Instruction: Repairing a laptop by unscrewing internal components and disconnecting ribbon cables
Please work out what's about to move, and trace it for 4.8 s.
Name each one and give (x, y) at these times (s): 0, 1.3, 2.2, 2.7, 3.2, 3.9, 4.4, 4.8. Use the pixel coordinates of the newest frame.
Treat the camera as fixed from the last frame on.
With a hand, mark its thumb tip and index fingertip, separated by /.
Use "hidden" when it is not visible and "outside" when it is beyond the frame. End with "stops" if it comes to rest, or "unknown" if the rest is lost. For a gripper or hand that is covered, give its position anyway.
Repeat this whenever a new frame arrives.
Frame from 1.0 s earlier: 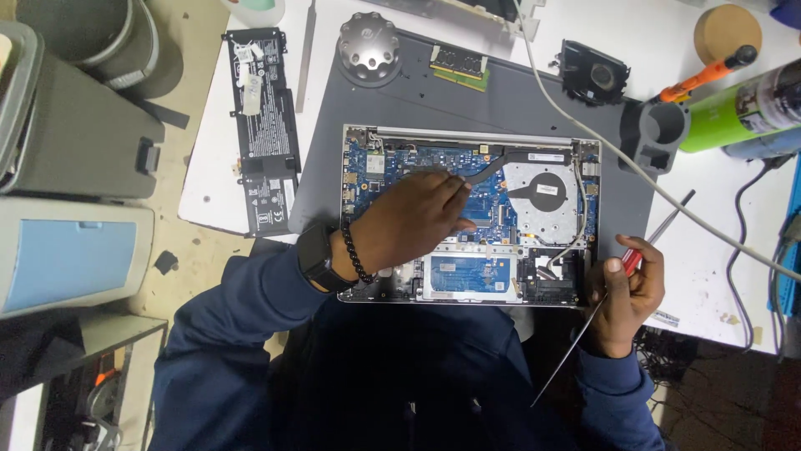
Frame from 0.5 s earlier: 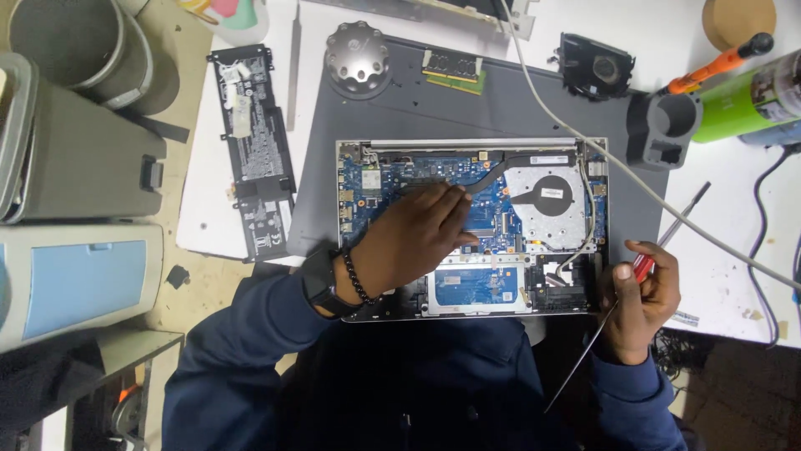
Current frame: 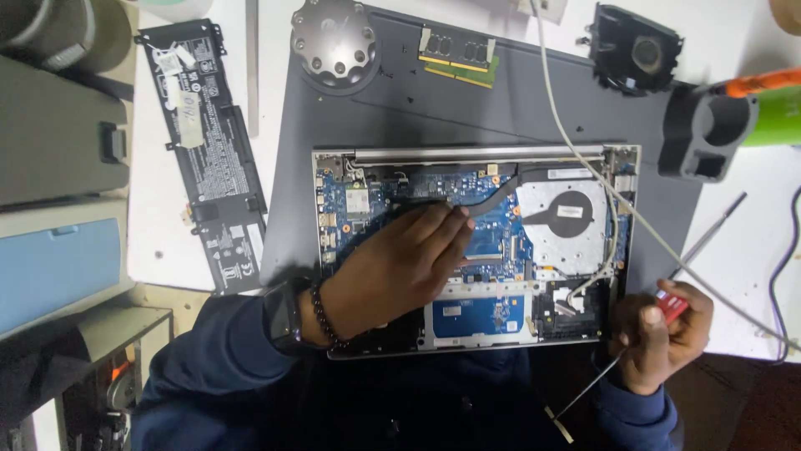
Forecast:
left hand: (469, 265)/(471, 225) (451, 263)/(465, 222) (451, 257)/(466, 229) (448, 254)/(467, 229) (449, 253)/(463, 230) (457, 264)/(464, 235) (462, 290)/(464, 247) (462, 284)/(464, 252)
right hand: (652, 308)/(660, 295) (664, 306)/(675, 299) (661, 307)/(673, 298) (658, 300)/(666, 289) (655, 299)/(663, 289) (653, 303)/(663, 293) (648, 308)/(651, 291) (645, 306)/(651, 291)

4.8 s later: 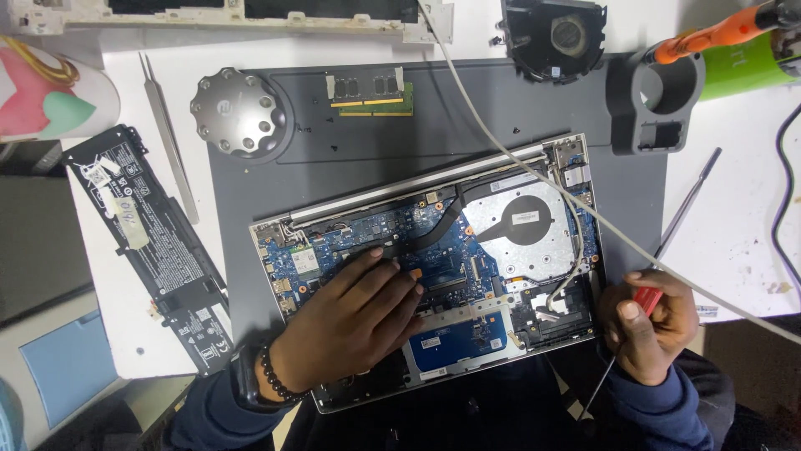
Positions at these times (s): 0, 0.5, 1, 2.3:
left hand: (425, 326)/(421, 293) (426, 335)/(421, 307) (419, 344)/(423, 320) (421, 329)/(426, 312)

